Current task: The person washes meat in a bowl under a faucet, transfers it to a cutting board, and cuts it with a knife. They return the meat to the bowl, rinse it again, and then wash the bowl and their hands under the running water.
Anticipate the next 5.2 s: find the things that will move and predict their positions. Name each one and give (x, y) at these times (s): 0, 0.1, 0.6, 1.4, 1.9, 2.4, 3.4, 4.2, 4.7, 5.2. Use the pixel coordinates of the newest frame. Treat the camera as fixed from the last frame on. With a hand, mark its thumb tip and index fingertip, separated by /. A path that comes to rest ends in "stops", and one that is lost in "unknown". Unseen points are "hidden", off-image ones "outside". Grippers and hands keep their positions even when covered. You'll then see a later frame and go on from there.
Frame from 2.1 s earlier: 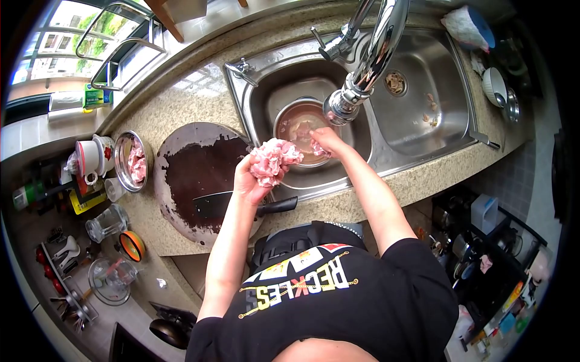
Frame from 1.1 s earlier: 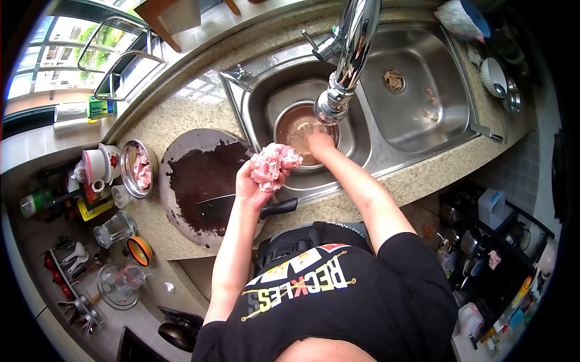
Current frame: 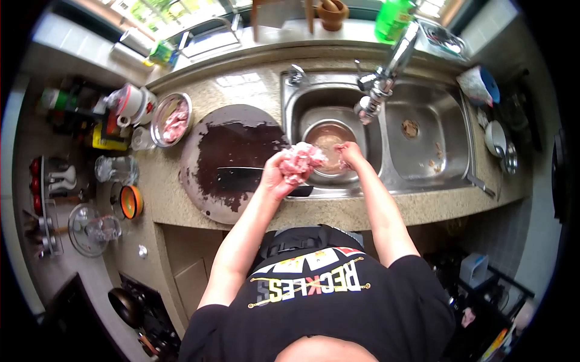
large handful of raw meat pieces: (301, 161) (305, 162) (256, 147) (184, 120) (184, 120) hidden hidden hidden hidden hidden
small handful of raw meat pieces: (343, 156) (336, 153) (344, 159) (265, 153) (166, 118) hidden hidden hidden hidden hidden
steel washing bowl: (329, 148) (329, 148) (329, 148) (329, 148) (329, 148) (329, 148) (329, 148) (329, 148) (328, 147) (345, 134)
steel bowl containing raw meat: (172, 119) (172, 119) (172, 119) (172, 118) (174, 120) (170, 129) (152, 184) stops
left hand: (289, 153)/(305, 149) (292, 155)/(307, 151) (230, 149)/(242, 145) (162, 144)/(159, 141) (164, 141)/(163, 134) (158, 153)/(158, 144) (155, 207)/(153, 204) (174, 219)/(168, 217) (194, 218)/(190, 213) (192, 209)/(189, 203)
right hand: (337, 148)/(333, 148) (335, 145)/(332, 145) (337, 148)/(336, 150) (262, 137)/(261, 135) (162, 123)/(170, 108) (220, 138)/(221, 136) (326, 160)/(325, 155) (335, 153)/(333, 151) (347, 157)/(351, 152) (368, 150)/(367, 144)

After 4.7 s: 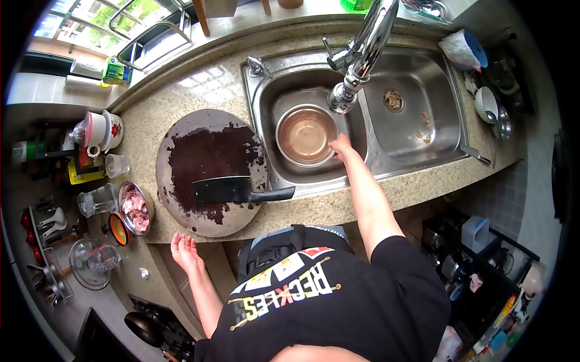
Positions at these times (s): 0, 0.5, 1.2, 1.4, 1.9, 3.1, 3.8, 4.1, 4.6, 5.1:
steel washing bowl: (306, 135) (322, 122) (435, 139) (447, 138) (439, 122) (300, 131) stops
left hand: (181, 239)/(176, 234) (176, 231)/(172, 225) (170, 223)/(167, 217) (170, 224)/(167, 217) (174, 226)/(170, 220) (215, 170)/(215, 160) (320, 100)/(326, 102) (346, 109)/(345, 101) (321, 96)/(328, 93) (344, 95)/(345, 96)
right hand: (328, 142)/(332, 136) (349, 136)/(347, 129) (452, 157)/(451, 152) (464, 152)/(468, 144) (460, 142)/(467, 123) (330, 91)/(335, 75) (315, 112)/(316, 104) (330, 104)/(333, 94) (313, 105)/(315, 93) (338, 111)/(331, 108)

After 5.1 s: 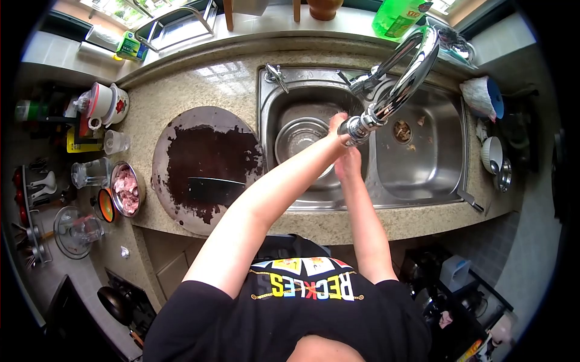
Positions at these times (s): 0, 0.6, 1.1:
left hand: (355, 122)/(356, 123) (302, 130)/(296, 113) (311, 167)/(303, 174)
right hand: (346, 136)/(340, 132) (319, 121)/(313, 117) (353, 75)/(346, 76)

